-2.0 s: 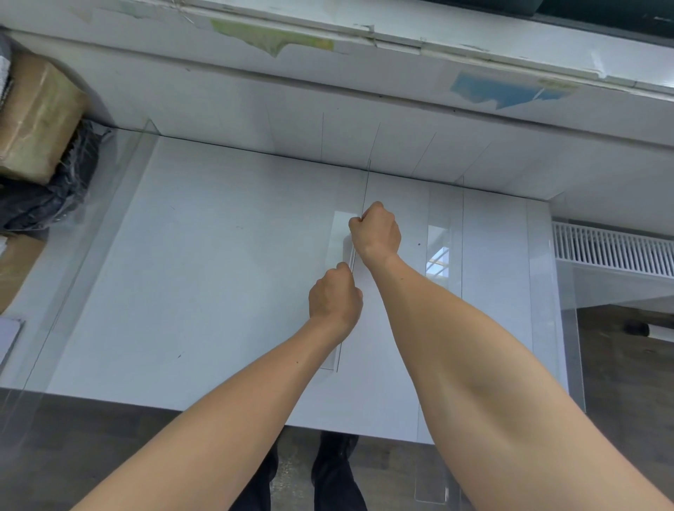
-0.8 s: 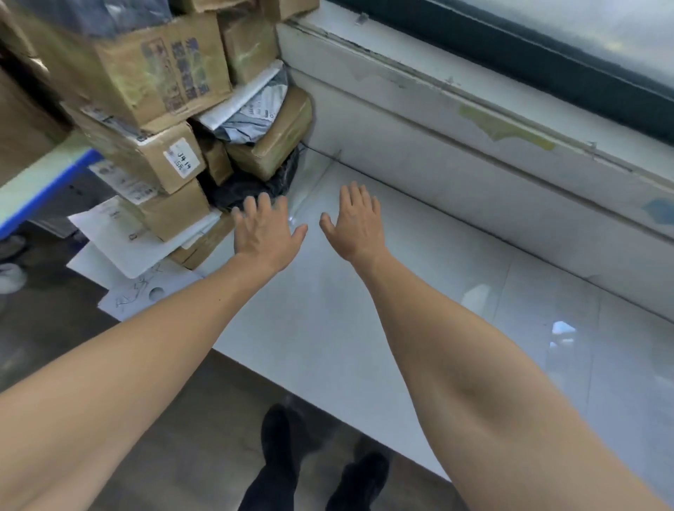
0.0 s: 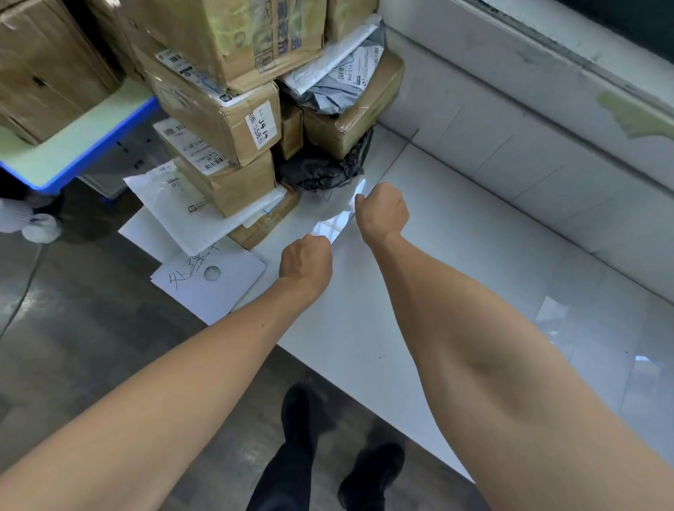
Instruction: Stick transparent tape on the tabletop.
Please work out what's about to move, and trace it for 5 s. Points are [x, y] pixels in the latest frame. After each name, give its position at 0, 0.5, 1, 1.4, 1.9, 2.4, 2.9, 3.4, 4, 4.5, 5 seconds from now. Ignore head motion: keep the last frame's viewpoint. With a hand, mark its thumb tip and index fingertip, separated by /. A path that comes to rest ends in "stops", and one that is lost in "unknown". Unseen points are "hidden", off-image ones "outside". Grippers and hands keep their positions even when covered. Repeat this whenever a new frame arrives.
long clear plastic strip: [324, 232] [326, 228] [339, 228] [399, 259] [441, 303] [447, 311] [446, 308] [446, 309] [444, 307] stops
left hand: [317, 251]/[316, 257] [309, 246]/[309, 251] [320, 251]/[325, 252] [378, 285]/[387, 295] [420, 323]/[425, 330] [425, 329]/[435, 347] [427, 325]/[433, 338] [435, 327]/[437, 340] [432, 324]/[434, 338] [431, 325]/[434, 339] [447, 321]/[437, 336]
right hand: [371, 199]/[376, 207] [367, 196]/[372, 202] [385, 198]/[391, 203] [441, 233]/[451, 238] [480, 278]/[489, 284] [481, 284]/[488, 292] [481, 281]/[487, 289] [484, 281]/[487, 290] [482, 279]/[485, 288] [481, 279]/[484, 289] [482, 273]/[482, 287]

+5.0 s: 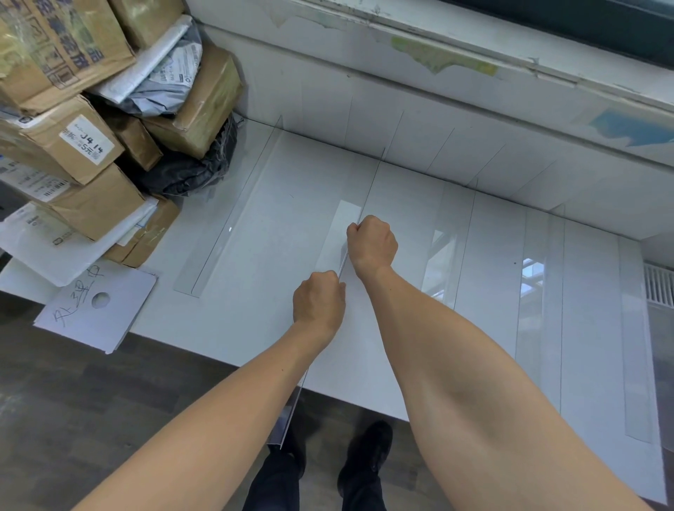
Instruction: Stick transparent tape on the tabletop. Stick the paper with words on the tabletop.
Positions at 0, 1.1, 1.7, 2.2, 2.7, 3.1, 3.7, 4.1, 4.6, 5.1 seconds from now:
long clear plastic strip: [329, 266] [321, 279] stops
white paper card marked 处理中: [99, 300] [99, 300] [99, 300] [99, 300] [99, 300] [100, 305] [110, 313] [182, 264] [267, 219] [304, 186]
left hand: [336, 279]/[329, 295] [245, 172]/[209, 130] [137, 256]/[97, 223] [65, 320]/[28, 299] [71, 331]/[52, 325] [48, 334]/[54, 334] [26, 339]/[30, 327] [97, 273]/[111, 257] [199, 205]/[215, 197] [264, 158]/[271, 155]
right hand: [364, 228]/[364, 240] [290, 159]/[312, 127] [167, 224]/[187, 180] [89, 285]/[110, 250] [114, 298]/[125, 273] [122, 293]/[133, 276] [130, 303]/[146, 307] [208, 277]/[216, 268] [305, 239]/[301, 236] [338, 196]/[330, 188]

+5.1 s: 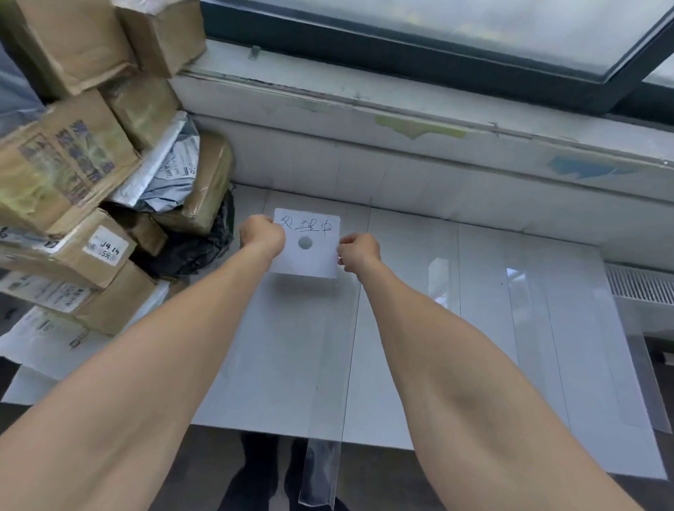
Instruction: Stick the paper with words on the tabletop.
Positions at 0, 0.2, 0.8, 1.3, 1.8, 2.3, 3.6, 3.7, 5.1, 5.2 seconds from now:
white paper card marked 处理中: [304, 243] [305, 233] [307, 223] [309, 219] stops
white paper card marked 已完成: hidden hidden hidden hidden hidden hidden [116, 403] [119, 400] [343, 305] [363, 294]
left hand: [270, 230]/[274, 223] [274, 219]/[273, 212] [281, 210]/[278, 203] [285, 210]/[282, 199] [288, 201]/[285, 201] [253, 240]/[241, 229] [79, 440]/[75, 434] [79, 438]/[78, 433] [300, 307]/[302, 298] [324, 291]/[333, 287]
right hand: [342, 253]/[335, 248] [339, 241]/[332, 240] [337, 229]/[341, 230] [336, 228]/[335, 228] [325, 214]/[329, 218] [272, 239]/[283, 232] [132, 399]/[144, 375] [132, 397]/[145, 374] [398, 305]/[385, 300] [417, 296]/[403, 289]

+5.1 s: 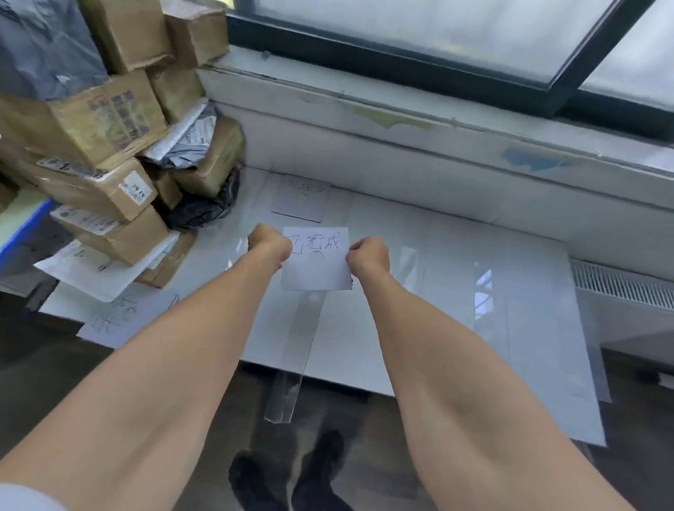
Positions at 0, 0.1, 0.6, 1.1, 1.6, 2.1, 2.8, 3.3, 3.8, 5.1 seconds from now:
white paper card marked 已完成: [316, 258] [334, 251] [382, 228] [380, 214] stops
white paper card marked 异常: [126, 318] [126, 318] [126, 318] [126, 318] [126, 318] [126, 318] [126, 318] [117, 324] [110, 319] [385, 224]
left hand: [277, 250]/[281, 245] [298, 239]/[306, 238] [351, 211]/[358, 207] [366, 197]/[364, 200] [376, 197]/[367, 197] [317, 188]/[306, 180] [89, 300]/[71, 293] [96, 345]/[94, 352] [84, 343]/[77, 346] [351, 222]/[348, 220]
right hand: [359, 258]/[350, 255] [377, 253]/[367, 249] [420, 236]/[409, 232] [404, 219]/[400, 219] [399, 215]/[404, 213] [349, 196]/[347, 184] [153, 289]/[133, 275] [146, 316]/[158, 294] [142, 301]/[153, 289] [417, 233]/[410, 230]

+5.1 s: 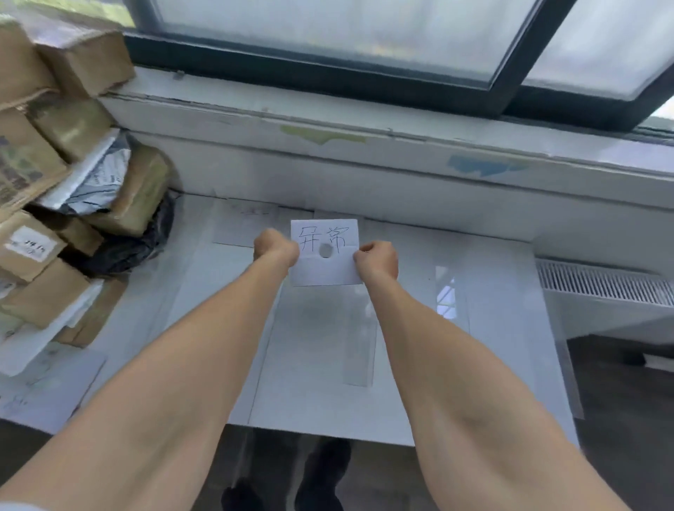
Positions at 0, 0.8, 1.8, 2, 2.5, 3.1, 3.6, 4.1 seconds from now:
white paper card marked 异常: [325, 252] [415, 247] [410, 250] [411, 247] [410, 249] [412, 249] [417, 248] [417, 248]
left hand: [288, 253]/[287, 249] [389, 235]/[394, 234] [393, 233]/[395, 242] [398, 233]/[398, 239] [406, 231]/[404, 239] [409, 232]/[410, 238] [354, 222]/[345, 220] [185, 276]/[169, 269]
right hand: [362, 257]/[356, 253] [450, 255]/[446, 251] [447, 250]/[441, 252] [443, 250]/[440, 256] [437, 250]/[438, 254] [434, 248]/[438, 251] [383, 229]/[384, 219] [212, 278]/[212, 256]

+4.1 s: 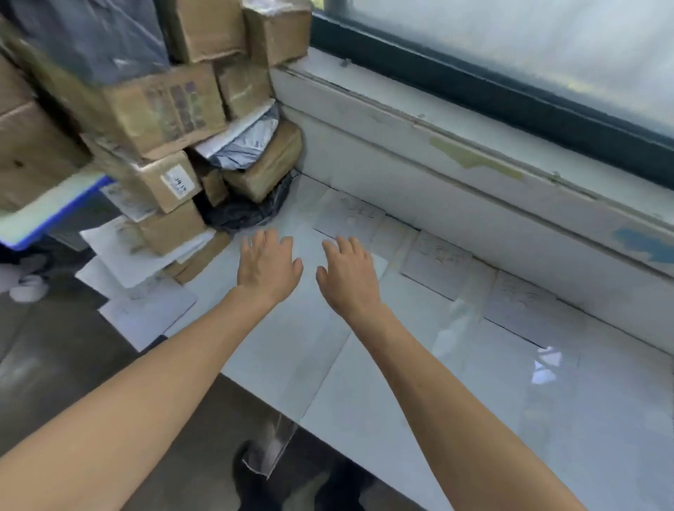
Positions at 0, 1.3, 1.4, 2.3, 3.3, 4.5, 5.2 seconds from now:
white paper card marked 待处理: [147, 309] [127, 316] [121, 323] [300, 283] [600, 322] [653, 361] [638, 364]
left hand: [298, 256]/[285, 243] [98, 328]/[91, 315] [91, 337]/[93, 322] [262, 270]/[271, 253] [552, 295]/[568, 288] [629, 331]/[619, 325] [633, 342]/[613, 334]
right hand: [323, 267]/[328, 245] [167, 303]/[178, 289] [166, 306]/[170, 302] [342, 288]/[343, 285] [630, 345]/[635, 339] outside [670, 382]/[670, 379]

